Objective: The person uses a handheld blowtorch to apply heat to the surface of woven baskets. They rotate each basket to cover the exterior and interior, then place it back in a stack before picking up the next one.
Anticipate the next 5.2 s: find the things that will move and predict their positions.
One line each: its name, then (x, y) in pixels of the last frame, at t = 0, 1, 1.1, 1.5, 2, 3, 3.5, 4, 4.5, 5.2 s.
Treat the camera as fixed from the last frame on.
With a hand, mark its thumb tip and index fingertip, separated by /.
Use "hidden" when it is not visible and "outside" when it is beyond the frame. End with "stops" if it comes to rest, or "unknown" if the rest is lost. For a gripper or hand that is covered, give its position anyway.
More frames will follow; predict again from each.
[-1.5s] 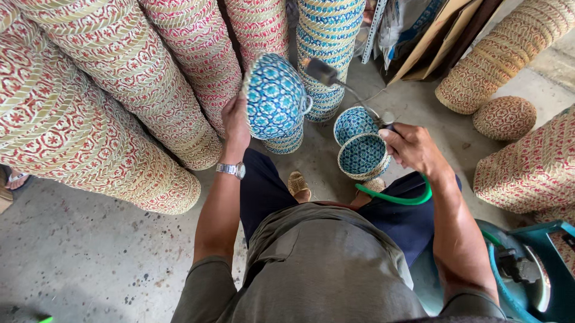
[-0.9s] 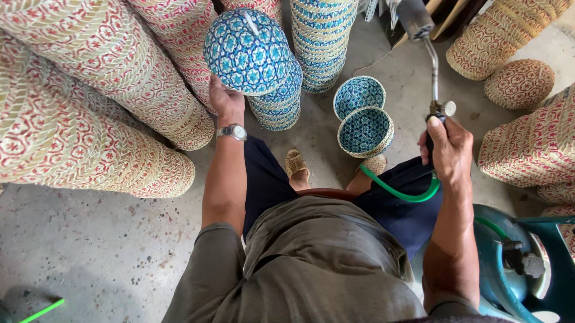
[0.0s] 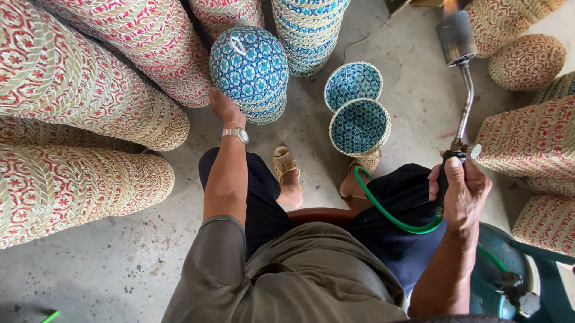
blowtorch with green hose: (464, 126) (464, 94) (462, 89) (467, 79) (463, 78) (471, 96) (450, 115) (449, 106) (433, 116) (420, 98)
blue patterned woven basket: (249, 68) (239, 75) stops
blue patterned woven basket: (353, 84) (353, 84) (353, 84) (353, 84) (350, 93) (332, 152) (309, 172) (301, 168) (274, 135) (262, 132)
left hand: (213, 85)/(212, 83) (330, 132)/(325, 108) (347, 145)/(342, 125) (356, 108)/(348, 95) (349, 55)/(342, 67) (321, 157)/(319, 145) (289, 180)/(289, 175) (277, 183)/(279, 181) (235, 156)/(243, 159) (219, 157)/(227, 156)
right hand: (453, 157)/(441, 155) (454, 108)/(445, 116) (450, 106)/(442, 116) (451, 102)/(444, 114) (450, 104)/(445, 117) (450, 118)/(443, 129) (434, 134)/(426, 145) (433, 122)/(426, 133) (428, 131)/(417, 142) (412, 116)/(396, 124)

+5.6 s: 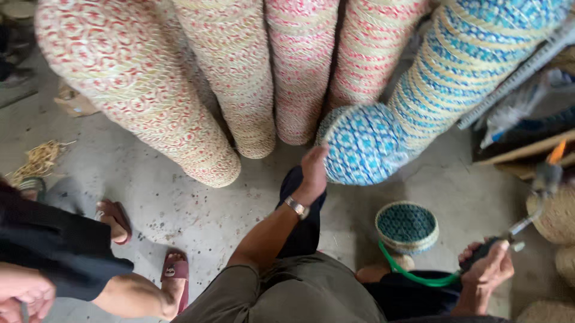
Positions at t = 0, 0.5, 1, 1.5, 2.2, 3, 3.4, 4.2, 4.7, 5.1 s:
blowtorch with green hose: (519, 226) (429, 223) (443, 226) (458, 224) (469, 204) (484, 215) (454, 213) (486, 202) (456, 217) (450, 216)
blue patterned woven basket: (362, 144) (364, 113) (370, 108) (375, 125) (386, 129) (387, 125) (379, 120) (378, 132) (371, 117) (375, 129)
left hand: (325, 149)/(327, 150) (318, 121)/(333, 114) (319, 106)/(335, 100) (335, 101)/(340, 102) (355, 109)/(358, 115) (340, 113)/(352, 110) (349, 121)/(359, 115) (336, 114)/(346, 115) (330, 119)/(342, 113) (338, 122)/(345, 125)
right hand: (506, 245)/(485, 243) (440, 258)/(433, 273) (451, 257)/(439, 272) (469, 255)/(455, 271) (475, 241)/(468, 259) (492, 250)/(479, 269) (461, 246)/(453, 264) (495, 237)/(483, 256) (465, 252)/(455, 268) (467, 252)/(459, 272)

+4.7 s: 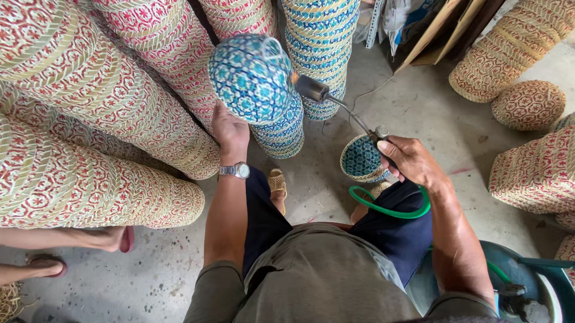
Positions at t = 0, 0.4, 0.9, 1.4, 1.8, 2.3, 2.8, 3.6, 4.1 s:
blowtorch with green hose: (358, 121) (353, 124) (348, 111) (359, 115) (357, 131) (352, 112) (348, 87) (364, 82) (359, 91)
blue patterned woven basket: (252, 79) (259, 88) (267, 95) (261, 93) (247, 84) (239, 85) (263, 88) (320, 137) (311, 141)
left hand: (217, 102)/(224, 90) (222, 100)/(231, 99) (231, 102)/(241, 103) (222, 100)/(231, 97) (206, 108)/(217, 94) (257, 118)/(254, 115) (266, 139)/(271, 134) (306, 152)/(288, 127) (274, 151)/(279, 150)
right hand: (378, 145)/(381, 163) (378, 145)/(385, 164) (373, 135)/(380, 152) (387, 134)/(392, 153) (381, 146)/(387, 165) (373, 135)/(380, 153) (363, 110)/(372, 126) (358, 122)/(376, 122) (362, 126)/(374, 127)

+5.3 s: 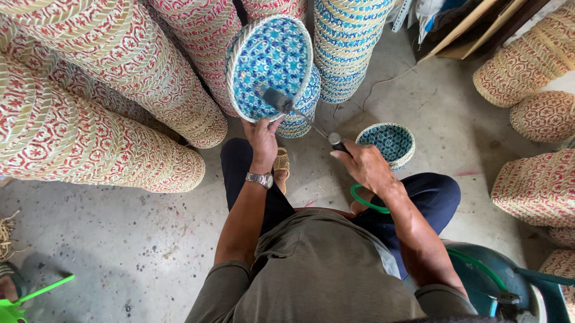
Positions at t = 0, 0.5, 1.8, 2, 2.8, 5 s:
blowtorch with green hose: (316, 128) (342, 108) (352, 105) (365, 106) (349, 105) (462, 111)
blue patterned woven basket: (270, 68) (277, 79) (306, 83) (309, 81) (315, 88) (250, 55)
left hand: (266, 117)/(250, 102) (276, 126)/(261, 110) (274, 107)/(272, 94) (278, 105)/(276, 93) (281, 101)/(281, 88) (230, 91)/(224, 88)
right hand: (336, 153)/(347, 150) (353, 144)/(362, 145) (369, 136)/(375, 144) (371, 140)/(379, 142) (371, 134)/(377, 144) (453, 135)/(443, 150)

